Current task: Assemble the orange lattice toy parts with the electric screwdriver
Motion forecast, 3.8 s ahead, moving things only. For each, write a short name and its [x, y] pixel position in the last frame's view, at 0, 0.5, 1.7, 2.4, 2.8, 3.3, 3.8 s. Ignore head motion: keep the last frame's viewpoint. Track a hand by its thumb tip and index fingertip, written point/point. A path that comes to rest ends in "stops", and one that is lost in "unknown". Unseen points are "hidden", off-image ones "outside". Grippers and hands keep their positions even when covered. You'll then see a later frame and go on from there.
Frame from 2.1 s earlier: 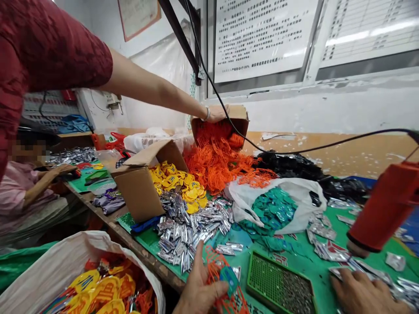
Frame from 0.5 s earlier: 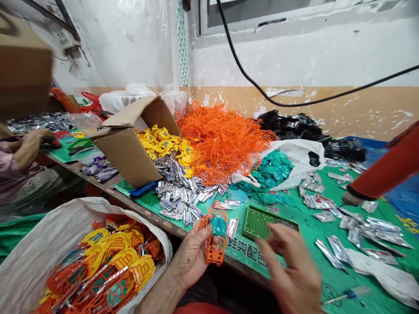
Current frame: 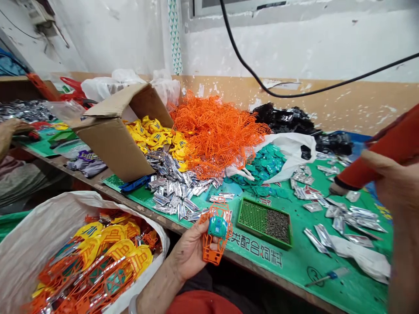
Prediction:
orange lattice toy part with teal cap: [217, 232] [223, 232] [228, 231] stops
orange electric screwdriver: [380, 153] [338, 161] [309, 171] [309, 173] [342, 172] [309, 199] [312, 198]
left hand: [212, 221]/[213, 218] [222, 225]/[223, 218] [227, 223]/[225, 219] [230, 223]/[226, 219] [229, 224]/[227, 221] stops
right hand: [360, 145]/[377, 136] [296, 173]/[305, 162] [276, 174]/[284, 172] [278, 174]/[286, 169] [297, 178]/[307, 165] [279, 202]/[291, 184] [273, 204]/[287, 187]

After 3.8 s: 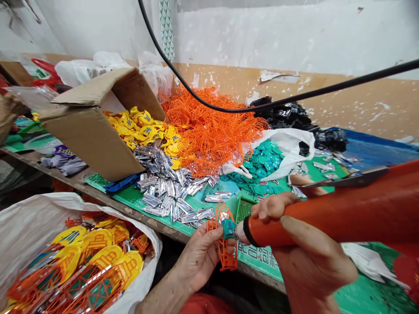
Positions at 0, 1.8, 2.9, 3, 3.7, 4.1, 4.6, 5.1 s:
orange lattice toy part with teal cap: [225, 235] hidden [179, 228] [180, 227] [195, 228] [200, 227] [204, 223] [220, 235]
orange electric screwdriver: [337, 212] [390, 186] stops
silver plastic strip: hidden hidden [221, 226] [218, 226] [210, 234] [212, 229] [216, 246] [219, 264]
right hand: [280, 212]/[298, 193] [332, 198]/[328, 196] [226, 219]/[223, 224] [224, 219]/[223, 224] [210, 237]/[210, 240] [212, 236]/[211, 221] [218, 246]/[221, 240] [230, 266]/[230, 261]

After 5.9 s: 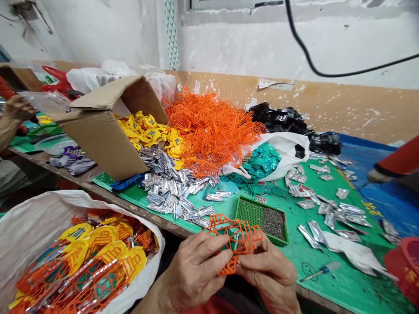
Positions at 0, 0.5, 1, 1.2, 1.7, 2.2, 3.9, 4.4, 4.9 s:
orange lattice toy part with teal cap: [234, 240] [234, 244] [231, 246] [233, 241] [231, 239] [229, 241] [240, 252] [218, 238] [220, 234]
orange electric screwdriver: [398, 162] [398, 162] [398, 162] [398, 162] [398, 162] [398, 162] [398, 162] [398, 162] [340, 133]
silver plastic strip: [236, 262] [236, 264] [232, 262] [230, 261] [227, 260] [230, 261] [245, 241] [221, 227] [224, 223]
left hand: [220, 270]/[237, 257] [220, 262]/[233, 258] [224, 264]/[233, 263] [225, 261]/[235, 256] [218, 253]/[227, 258] [225, 258]/[228, 265] [256, 255]/[253, 269] [229, 232]/[232, 240] [233, 227]/[238, 234]
right hand: [238, 273]/[243, 264] [240, 274]/[237, 263] [245, 262]/[235, 260] [245, 260]/[237, 260] [245, 259]/[237, 256] [247, 259]/[239, 256] [251, 242]/[246, 244] [352, 163]/[400, 140] [289, 153]/[300, 138]

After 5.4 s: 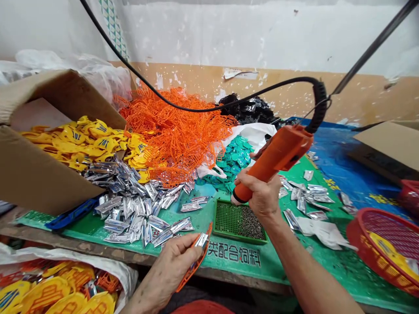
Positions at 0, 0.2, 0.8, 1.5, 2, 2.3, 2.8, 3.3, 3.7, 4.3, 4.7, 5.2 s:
orange lattice toy part with teal cap: [196, 258] [197, 260] [197, 259] [201, 257] [200, 256] [201, 255] [201, 256] [201, 257] [199, 253] [201, 250] [202, 250] [205, 238]
orange electric screwdriver: [272, 162] [271, 165] [267, 164] [305, 159] [297, 175] [294, 178] [297, 178] [295, 181] [304, 155] [270, 163] [268, 163] [266, 165]
silver plastic strip: [200, 242] [202, 244] [202, 242] [205, 241] [205, 240] [205, 239] [206, 240] [207, 241] [203, 238] [205, 239] [207, 243] [211, 244]
left hand: [209, 247]/[215, 252] [210, 249]/[216, 256] [211, 246]/[218, 253] [213, 244]/[219, 255] [214, 245]/[218, 254] [215, 244]/[220, 252] [215, 245]/[219, 254] [216, 246]/[219, 255] [213, 242]/[218, 249] [210, 245]/[215, 247] [211, 256]/[214, 242] [212, 263]/[215, 262]
right hand: [239, 172]/[246, 164] [237, 175]/[242, 173] [235, 175]/[240, 173] [254, 176]/[262, 160] [235, 202]/[242, 175] [231, 205]/[239, 175] [227, 209]/[238, 173] [223, 212]/[237, 172] [247, 179]/[256, 166] [237, 174]/[243, 170] [234, 175]/[242, 165] [234, 177]/[240, 172]

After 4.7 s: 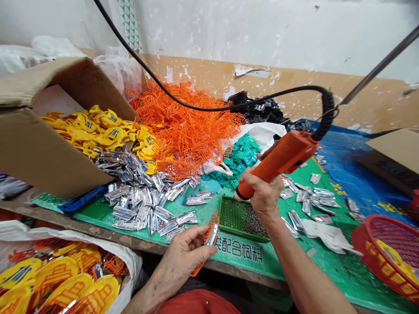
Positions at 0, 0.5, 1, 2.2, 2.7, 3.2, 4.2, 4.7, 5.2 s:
orange lattice toy part with teal cap: [206, 242] [209, 231] [208, 229] [209, 227] [206, 221] [211, 220] [211, 230] [210, 230] [206, 245]
orange electric screwdriver: [277, 163] [275, 165] [301, 158] [292, 186] [300, 187] [302, 187] [306, 198] [302, 204] [309, 194]
left hand: [216, 248]/[218, 236] [216, 255]/[219, 255] [211, 238]/[217, 221] [211, 238]/[220, 227] [212, 243]/[222, 230] [211, 245]/[222, 232] [216, 245]/[224, 240] [218, 241]/[226, 241] [215, 237]/[213, 244]
right hand: [243, 172]/[251, 163] [243, 174]/[249, 169] [257, 169]/[266, 154] [253, 201]/[261, 177] [260, 205]/[264, 179] [259, 205]/[263, 180] [239, 218]/[258, 174] [230, 218]/[250, 183] [253, 206]/[272, 170]

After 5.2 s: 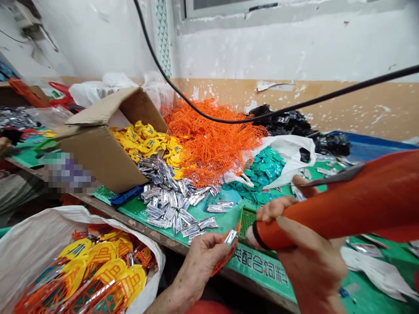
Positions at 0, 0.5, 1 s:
orange lattice toy part with teal cap: [227, 249] [225, 231] [210, 220]
orange electric screwdriver: [337, 208] [368, 164] [384, 144]
silver plastic strip: [230, 238] [217, 230] [201, 228]
left hand: [236, 242]/[234, 250] [220, 227]/[224, 222] [197, 216]/[204, 215]
right hand: [278, 212]/[297, 181] [292, 199]/[376, 174] [218, 185]/[221, 180]

